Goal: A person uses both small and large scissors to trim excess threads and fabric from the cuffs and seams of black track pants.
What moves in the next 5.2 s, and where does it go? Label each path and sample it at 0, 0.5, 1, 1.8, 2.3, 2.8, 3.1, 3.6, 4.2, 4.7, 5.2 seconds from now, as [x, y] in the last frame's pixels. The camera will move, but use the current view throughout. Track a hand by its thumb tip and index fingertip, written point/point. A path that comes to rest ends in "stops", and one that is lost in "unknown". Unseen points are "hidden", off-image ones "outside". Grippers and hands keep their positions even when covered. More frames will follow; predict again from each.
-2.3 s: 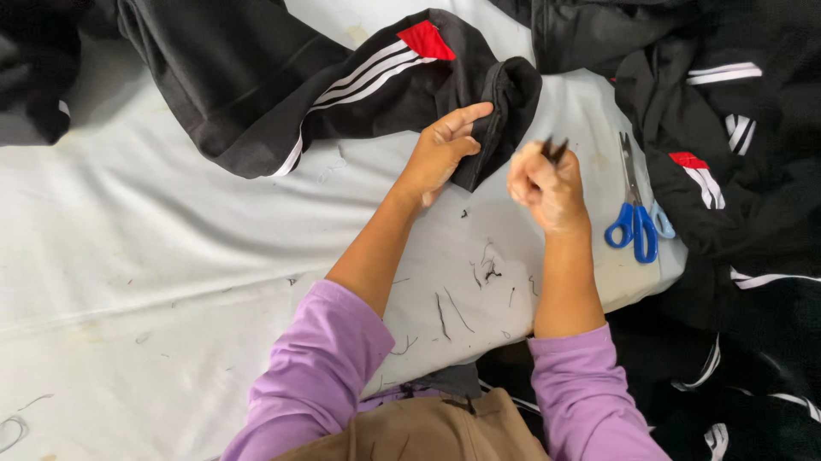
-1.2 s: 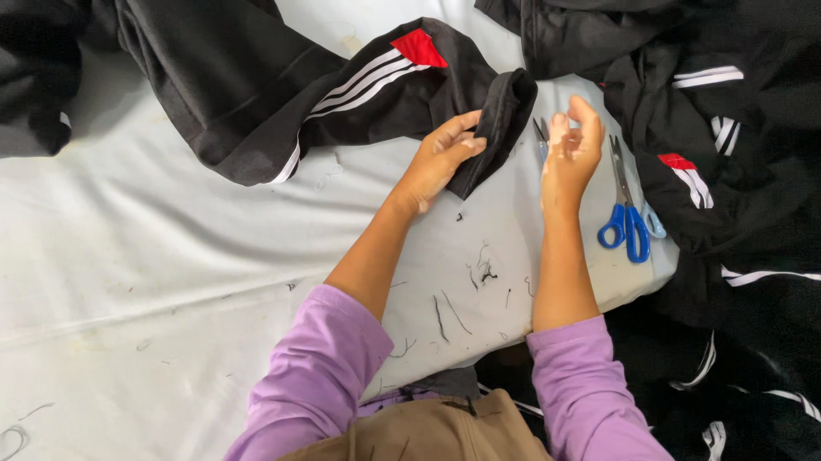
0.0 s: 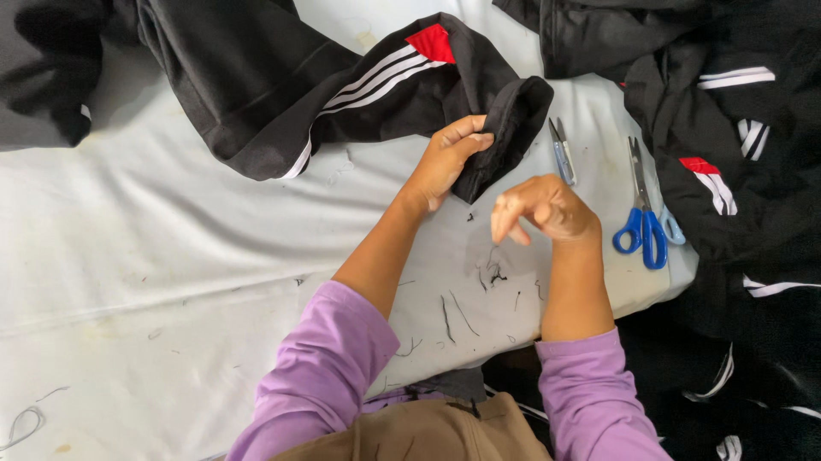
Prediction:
black track pants with white stripes: [285, 95] [285, 94] [284, 94] [293, 88] [299, 91] [300, 87] [299, 87] [299, 88] [293, 87] [300, 93] [293, 94]
left hand: [487, 136]/[499, 119] [486, 131]/[494, 117] [483, 129]/[491, 117] [527, 201]/[532, 174] [534, 191]/[526, 183] [532, 162]/[524, 131] [509, 136]/[514, 135] [540, 178]/[521, 199] [485, 135]/[485, 129] [524, 184]/[524, 185] [501, 157]/[508, 157]
right hand: [550, 216]/[495, 233] [496, 157]/[497, 163] [524, 147]/[518, 162] [600, 107]/[586, 100] [624, 109]/[581, 102] [554, 127]/[560, 110] [512, 141]/[556, 99] [545, 120]/[547, 100] [540, 119]/[524, 121] [557, 106]/[527, 103] [542, 124]/[537, 114]

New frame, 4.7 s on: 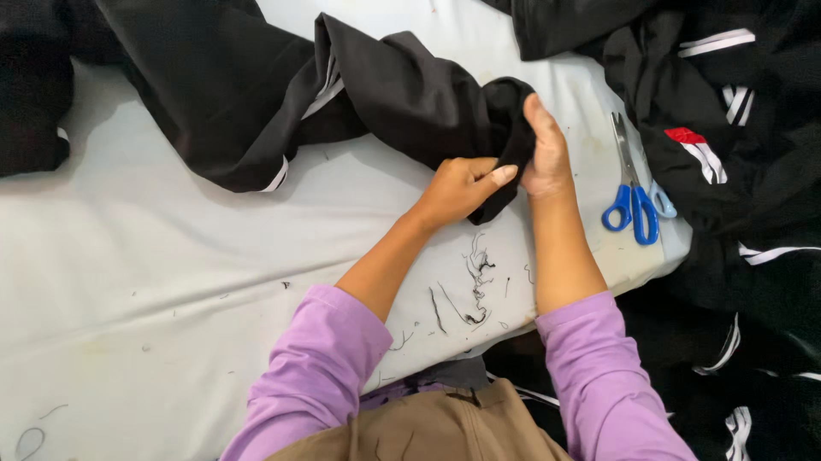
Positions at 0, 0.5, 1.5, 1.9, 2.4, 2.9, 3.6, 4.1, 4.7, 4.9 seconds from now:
black track pants with white stripes: [272, 100] [268, 100] [265, 90] [263, 102] [271, 128] [269, 136] [257, 161] [271, 102] stops
large blue-handled scissors: [630, 187] [630, 187] [630, 187] [630, 187] [630, 187] [630, 187] [630, 187] [630, 187] [631, 195] [630, 215]
clump of black thread scraps: [477, 280] [477, 280] [477, 280] [477, 280] [476, 288] [472, 341] hidden hidden hidden hidden
left hand: [505, 172]/[505, 173] [482, 147]/[490, 146] [466, 150]/[482, 124] [475, 167]/[461, 106] [461, 175]/[437, 110] [458, 179]/[443, 116] [461, 179]/[460, 131] [471, 165]/[443, 112] [446, 163]/[458, 152] [464, 166]/[467, 135]
right hand: [530, 90]/[501, 90] [517, 110]/[511, 100] [450, 84]/[446, 84] [606, 189]/[606, 176] [472, 279]/[473, 280] [466, 335]/[475, 322] [371, 360]/[373, 342] [466, 214]/[466, 210] [622, 227]/[631, 213] [616, 254]/[655, 240]

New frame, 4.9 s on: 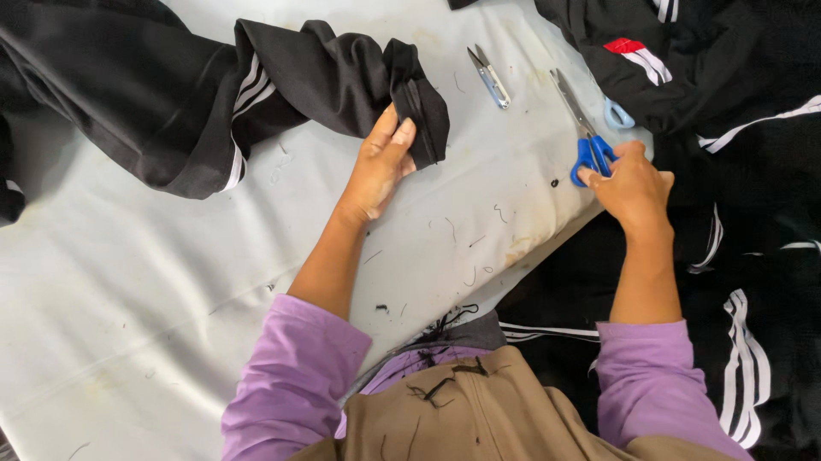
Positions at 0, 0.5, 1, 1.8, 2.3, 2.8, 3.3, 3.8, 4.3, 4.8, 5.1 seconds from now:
large blue-handled scissors: [588, 134] [602, 178] [521, 206] [526, 192] [525, 193] [524, 187] [530, 194] [530, 191] [524, 183] [520, 179] [522, 188]
left hand: [414, 120]/[410, 91] [427, 133]/[436, 124] [400, 94]/[413, 75] [426, 112]/[437, 90] [433, 115]/[443, 85] [446, 128]/[450, 94] [445, 131]/[449, 97] [454, 132]/[462, 99] [467, 149]/[474, 119] [477, 148]/[473, 110] [475, 142]/[462, 104]
right hand: [584, 175]/[617, 153] [602, 242]/[573, 217] [504, 253]/[534, 229] [521, 224]/[542, 215] [516, 227]/[545, 232] [504, 225]/[539, 215] [525, 224]/[553, 226] [516, 223]/[550, 230] [510, 218]/[544, 215] [502, 217]/[539, 215] [516, 222]/[541, 225]

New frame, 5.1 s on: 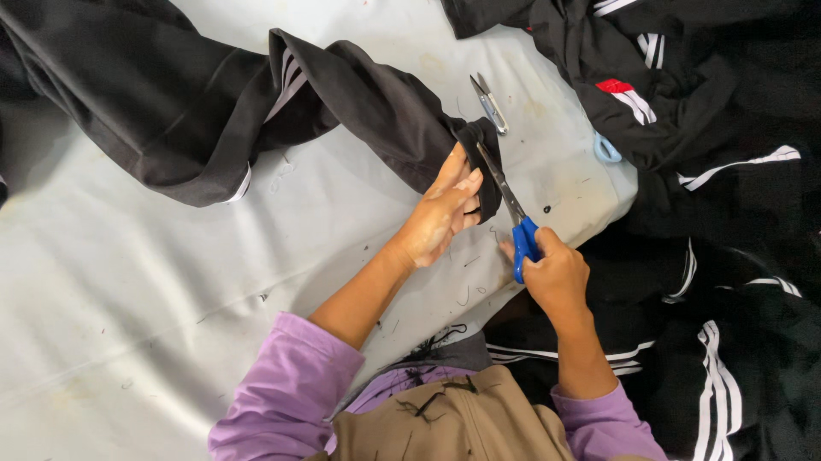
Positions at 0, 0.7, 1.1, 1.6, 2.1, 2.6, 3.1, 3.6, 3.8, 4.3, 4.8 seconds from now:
large blue-handled scissors: [518, 216] [519, 215] [493, 164] [481, 208] [470, 222] [511, 269] [522, 253] [524, 240] [525, 229] stops
left hand: [482, 172]/[469, 134] [483, 182]/[470, 146] [485, 175]/[486, 156] [428, 142]/[441, 127] [432, 154]/[437, 152] [472, 158]/[475, 141] [479, 160]/[482, 140] [484, 166]/[487, 141] [487, 173]/[489, 150] [504, 180]/[493, 136] [501, 181]/[493, 146]
right hand: [511, 248]/[534, 253] [512, 246]/[537, 262] [477, 200]/[498, 202] [473, 234]/[488, 245] [469, 246]/[487, 251] [497, 306]/[525, 301] [500, 285]/[528, 291] [507, 271]/[533, 277] [499, 261]/[532, 262] [509, 262]/[534, 274] [512, 257]/[535, 272]

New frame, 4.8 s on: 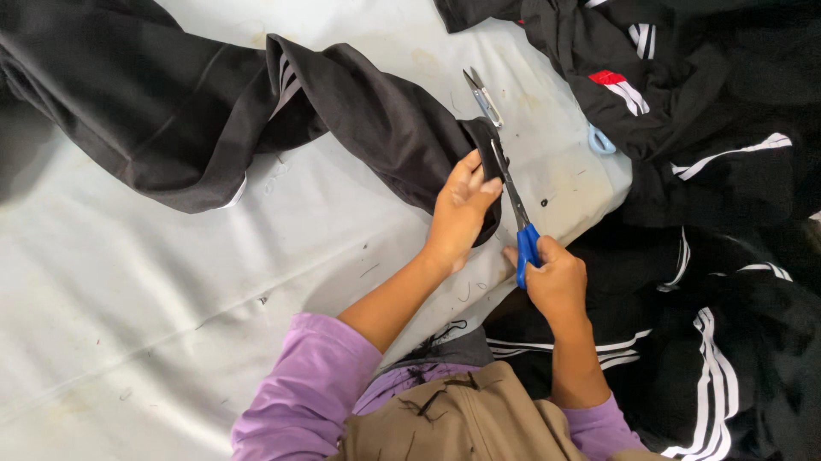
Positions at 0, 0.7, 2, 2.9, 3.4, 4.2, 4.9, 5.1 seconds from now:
black track pants with white stripes: [236, 109] [234, 112] [178, 159] [141, 63] [166, 107] [178, 91] [179, 103] [176, 101]
large blue-handled scissors: [522, 222] [559, 194] [533, 141] stops
left hand: [498, 179]/[489, 143] [376, 96]/[379, 64] [536, 289]/[575, 249] outside [374, 125]/[404, 126] [302, 98]/[355, 81] [344, 142]/[391, 131] [359, 89]/[404, 80]
right hand: [510, 254]/[534, 268] [535, 230]/[552, 228] [447, 209]/[444, 170] [416, 77]/[389, 54] [412, 74]/[419, 57] [430, 79]/[399, 76] [392, 110]/[368, 110] [421, 89]/[407, 85]

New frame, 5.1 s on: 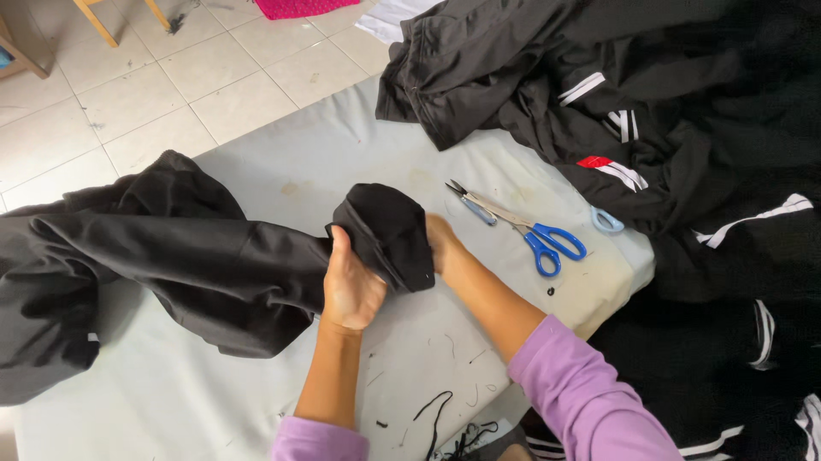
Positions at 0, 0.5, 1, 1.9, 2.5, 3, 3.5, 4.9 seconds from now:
black track pants with white stripes: [205, 254] [207, 257] [211, 262] [221, 253] [221, 251] [231, 246] [234, 248] [239, 249]
left hand: [333, 224]/[379, 204] [382, 238]/[409, 228] [374, 239]/[410, 229] [383, 238]/[405, 226] [387, 230]/[409, 219] [385, 228]/[406, 220] stops
right hand: [409, 199]/[399, 197] [392, 205]/[374, 201] [405, 186]/[394, 192] [404, 190]/[392, 198] [405, 186]/[394, 197] [406, 179]/[395, 191] stops

